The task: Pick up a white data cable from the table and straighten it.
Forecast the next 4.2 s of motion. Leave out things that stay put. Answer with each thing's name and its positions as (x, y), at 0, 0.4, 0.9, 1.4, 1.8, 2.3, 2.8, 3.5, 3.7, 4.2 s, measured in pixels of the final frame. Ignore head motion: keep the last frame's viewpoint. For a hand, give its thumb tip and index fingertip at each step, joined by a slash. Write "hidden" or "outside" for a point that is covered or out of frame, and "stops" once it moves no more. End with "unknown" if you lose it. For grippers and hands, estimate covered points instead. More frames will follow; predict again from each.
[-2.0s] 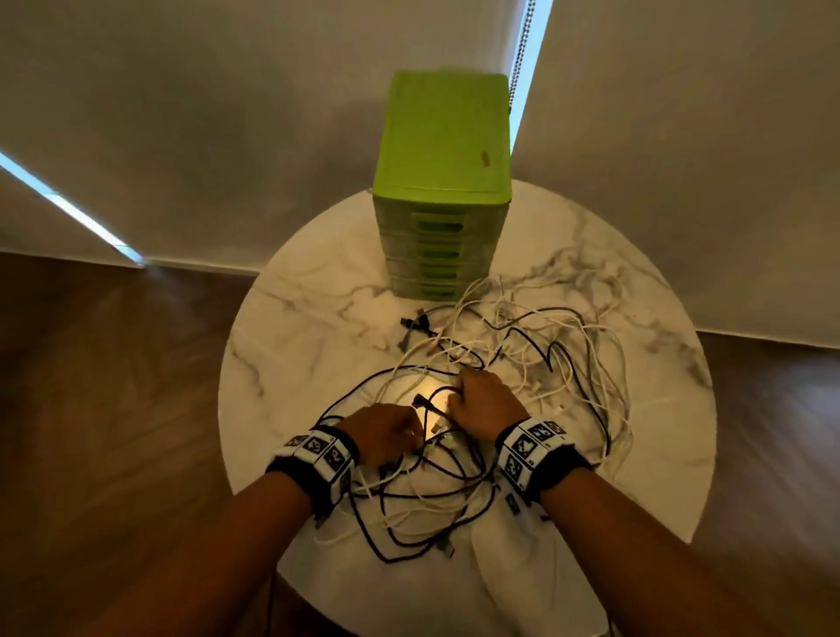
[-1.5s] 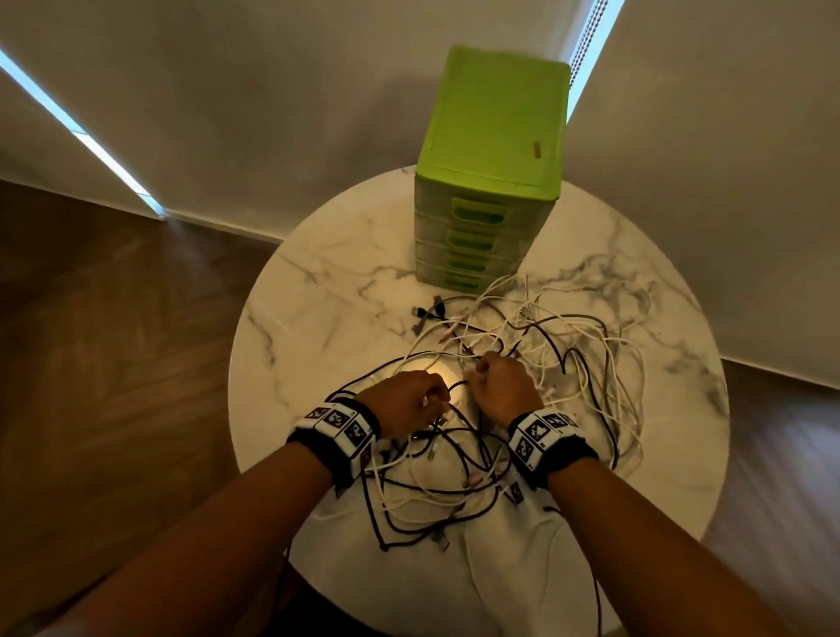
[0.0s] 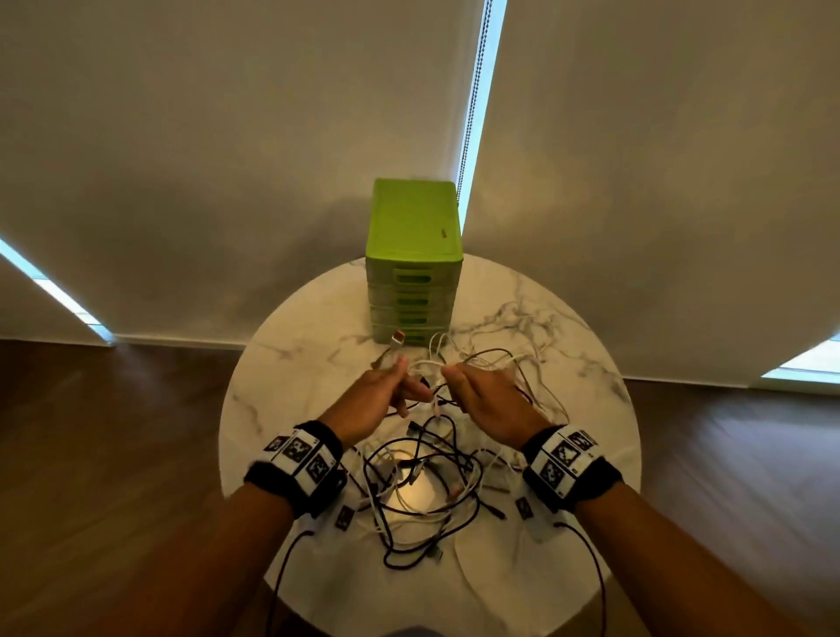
white data cable: (417, 366) (412, 364) (415, 339) (408, 332) (442, 346) (460, 329) (568, 460) (549, 449) (531, 489) (489, 404)
left hand: (403, 355)/(431, 394) (379, 306)/(398, 334) (407, 347)/(427, 376) (343, 246)/(362, 274) (430, 338)/(443, 376) (484, 367)/(474, 368) (542, 372)/(558, 398) (544, 398)/(552, 434) (533, 393)/(544, 428) (468, 325)/(491, 355)
right hand: (447, 368)/(446, 395) (438, 400)/(439, 423) (435, 365)/(436, 390) (479, 403)/(486, 426) (452, 357)/(452, 386) (479, 404)/(480, 395) (631, 525)/(620, 538) (650, 525)/(623, 547) (568, 548)/(570, 521) (591, 435)/(578, 444)

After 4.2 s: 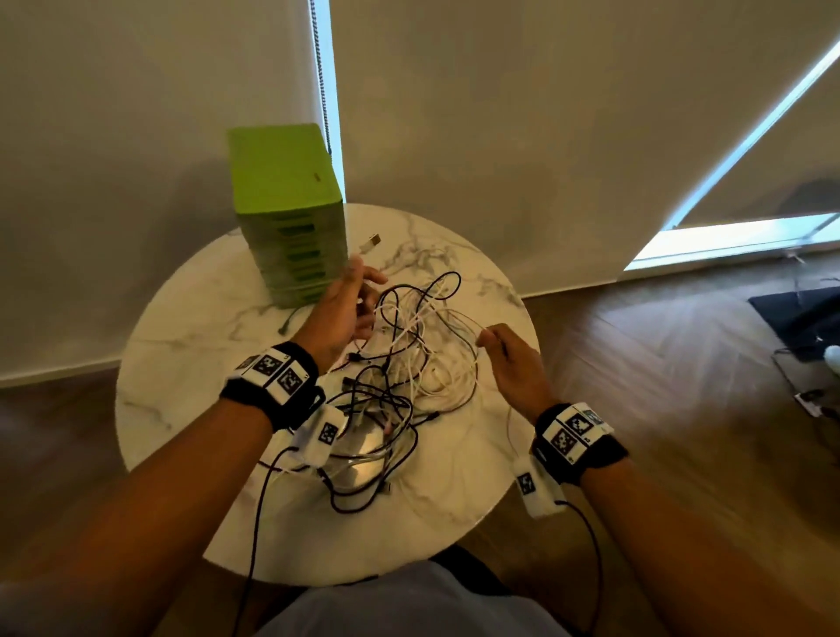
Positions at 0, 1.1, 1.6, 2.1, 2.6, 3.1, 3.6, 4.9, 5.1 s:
white data cable: (394, 328) (343, 331) (360, 342) (363, 341) (375, 329) (343, 327) (269, 340) (329, 366) (323, 306)
white data cable: hidden hidden (402, 311) (413, 254) (374, 279) (353, 307) (329, 243) (337, 287) (336, 296)
left hand: (354, 256)/(385, 281) (331, 268)/(350, 268) (351, 276)/(367, 279) (346, 277)/(361, 284) (369, 252)/(371, 265) (292, 245)/(313, 254) (246, 234)/(254, 259) (324, 253)/(359, 278) (268, 208)/(296, 236)
right hand: (486, 332)/(479, 343) (391, 295)/(389, 293) (401, 306)/(406, 306) (412, 260)/(422, 270) (379, 287)/(373, 282) (358, 324)/(370, 339) (388, 264)/(404, 296) (338, 302)/(336, 325) (366, 329)/(374, 355)

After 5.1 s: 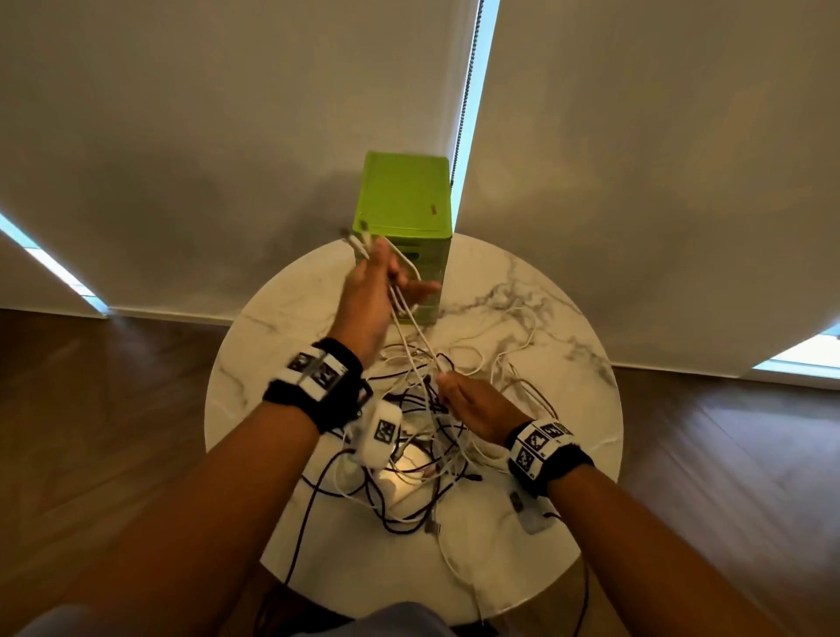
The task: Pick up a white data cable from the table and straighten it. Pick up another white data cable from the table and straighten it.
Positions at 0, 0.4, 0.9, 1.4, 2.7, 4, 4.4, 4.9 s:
white data cable: (404, 344) (357, 381) (433, 397) (519, 489) (494, 461) (402, 389) (410, 381) (419, 378)
white data cable: (420, 335) (437, 309) (512, 350) (544, 492) (524, 470) (424, 417) (434, 406) (444, 402)
white data cable: hidden hidden hidden hidden hidden hidden (453, 344) (481, 302)
left hand: (381, 241)/(398, 272) (395, 278)/(404, 316) (453, 301)/(473, 330) (571, 417)/(579, 449) (552, 358)/(580, 397) (409, 290)/(401, 305) (415, 309)/(412, 324) (424, 309)/(421, 321)
right hand: (440, 373)/(441, 400) (472, 314)/(471, 342) (535, 371)/(535, 387) (524, 514)/(545, 458) (513, 482)/(543, 430) (488, 344)/(488, 359) (464, 346)/(462, 339) (488, 294)/(497, 305)

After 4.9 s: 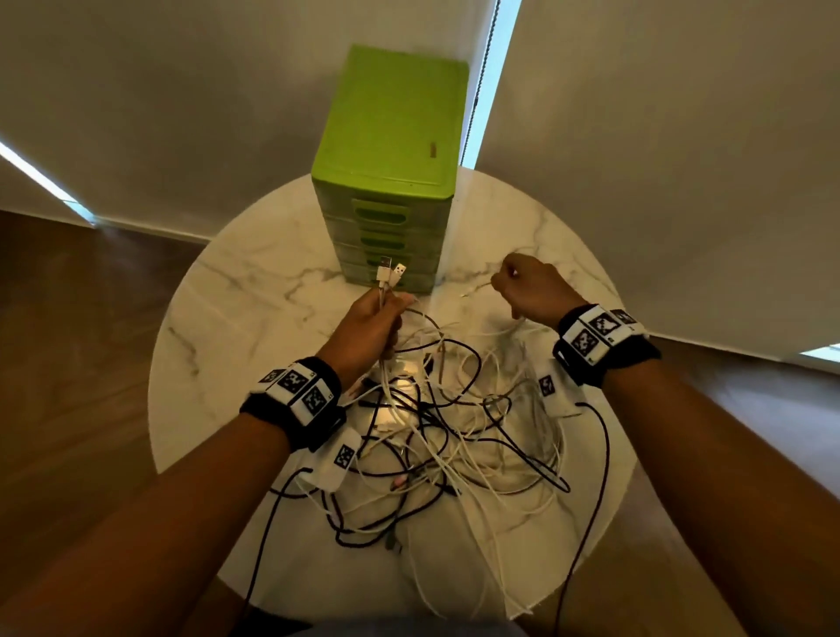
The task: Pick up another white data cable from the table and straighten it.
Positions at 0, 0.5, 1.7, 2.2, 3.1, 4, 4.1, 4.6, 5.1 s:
white data cable: (387, 387) (393, 421) (332, 425) (300, 417) (266, 422) (242, 421) (253, 446) (306, 470) (365, 486)
white data cable: (415, 423) (419, 467) (360, 480) (333, 473) (296, 494) (288, 493) (286, 522) (330, 533) (374, 575)
white data cable: (486, 284) (522, 348) (364, 382) (349, 288) (350, 287) (328, 326) (342, 307) (378, 349) (473, 378)
left hand: (405, 294)/(398, 311) (419, 327)/(413, 338) (280, 270)/(305, 301) (295, 273)/(338, 322) (274, 258)/(302, 301) (178, 223)/(214, 264) (242, 262)/(274, 296) (376, 325)/(371, 333) (450, 298)/(462, 345)
right hand: (497, 275)/(508, 290) (498, 346)/(510, 361) (391, 396)/(406, 428) (377, 298)/(356, 317) (378, 295)/(397, 343) (416, 349)/(423, 381) (406, 325)/(409, 362) (391, 365)/(388, 385) (520, 389)/(485, 388)

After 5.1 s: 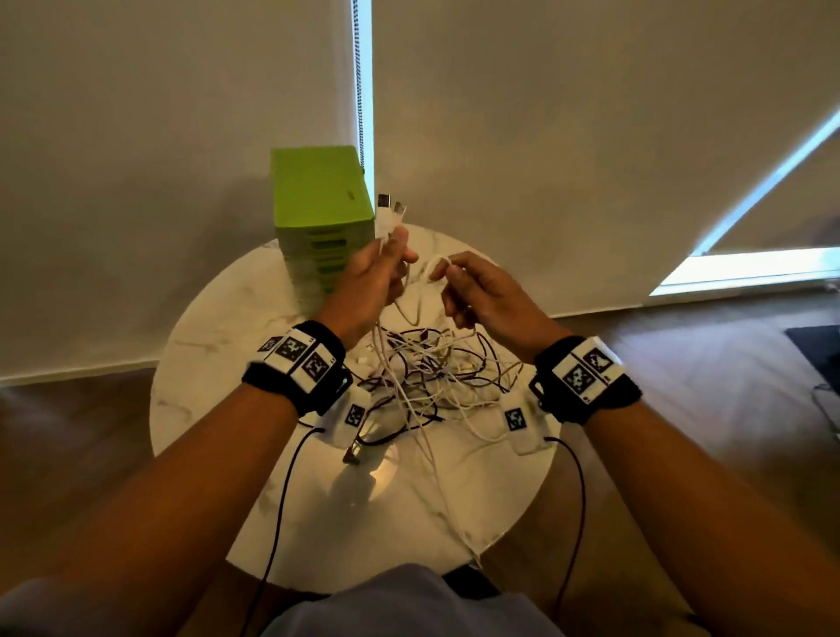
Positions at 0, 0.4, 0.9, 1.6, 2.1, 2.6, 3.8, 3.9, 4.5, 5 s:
white data cable: (388, 368) (355, 416) (310, 410) (392, 399) (447, 413) (487, 458) (481, 402) (478, 405) (445, 348) (336, 369)
white data cable: (413, 420) (389, 459) (353, 453) (415, 450) (460, 456) (496, 494) (507, 435) (502, 436) (459, 356) (343, 391)
white data cable: (428, 273) (408, 324) (375, 297) (445, 301) (512, 407) (515, 467) (506, 379) (502, 401) (455, 350) (339, 378)
left hand: (402, 228)/(416, 260) (388, 303)/(382, 314) (325, 302)/(315, 314) (408, 273)/(396, 284) (474, 296)/(483, 323) (526, 354)/(533, 382) (468, 298)/(482, 325) (464, 297)/(476, 325) (407, 292)/(404, 309) (346, 298)/(338, 295)
right hand: (453, 267)/(436, 280) (410, 336)/(414, 346) (427, 271)/(406, 257) (467, 336)/(467, 328) (552, 450)/(562, 470) (491, 432)/(491, 410) (527, 376)/(525, 393) (537, 426)/(542, 423) (466, 362)/(480, 366) (361, 446)/(349, 391)

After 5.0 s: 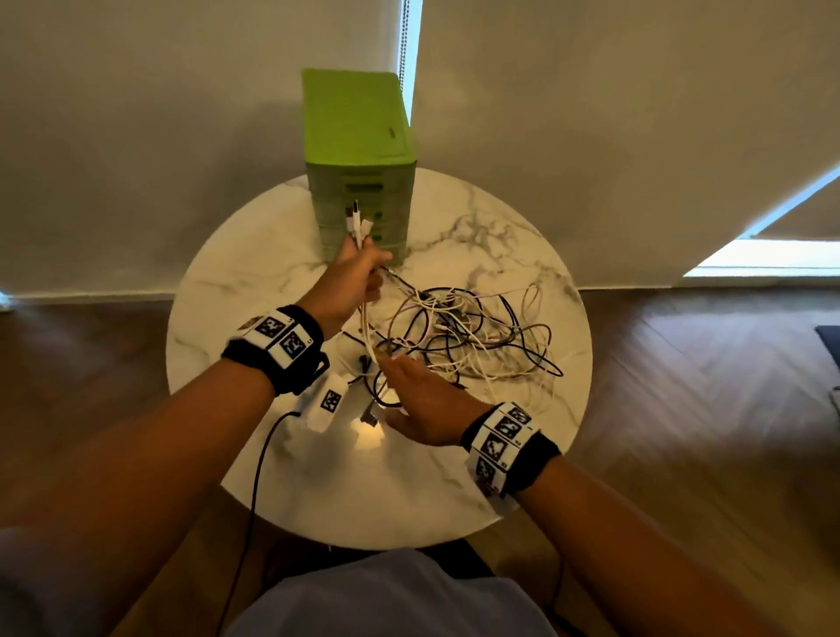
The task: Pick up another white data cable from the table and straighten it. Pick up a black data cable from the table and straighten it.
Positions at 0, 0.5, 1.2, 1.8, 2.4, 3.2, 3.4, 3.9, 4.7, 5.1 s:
white data cable: (365, 328) (359, 352) (355, 390) (355, 391) (382, 369) (419, 354) (414, 356) (344, 330) (381, 325) (356, 349)
white data cable: (370, 352) (402, 376) (408, 402) (404, 403) (426, 395) (441, 383) (440, 380) (396, 387) (419, 380) (397, 410)
white data cable: (367, 339) (387, 364) (386, 398) (386, 401) (405, 382) (429, 367) (426, 365) (384, 318) (402, 319) (423, 326)
white cable with pinkish plug: hidden hidden hidden (411, 296) (415, 276) (422, 278) (416, 287) (370, 260) (396, 283) (405, 236)
left hand: (380, 252)/(373, 248) (358, 265)/(348, 267) (341, 303)/(332, 311) (347, 305)/(337, 314) (376, 284)/(362, 290) (427, 250)/(438, 257) (396, 248)/(414, 267) (251, 154)/(266, 178) (318, 174)/(341, 213) (349, 195)/(364, 228)
right hand: (385, 411)/(375, 352) (436, 357)/(436, 358) (397, 366)/(401, 369) (419, 320)/(423, 318) (423, 284)/(419, 286) (427, 295)/(421, 299) (425, 295)/(420, 322) (457, 288)/(462, 307) (434, 322)/(442, 345) (455, 270)/(462, 298)

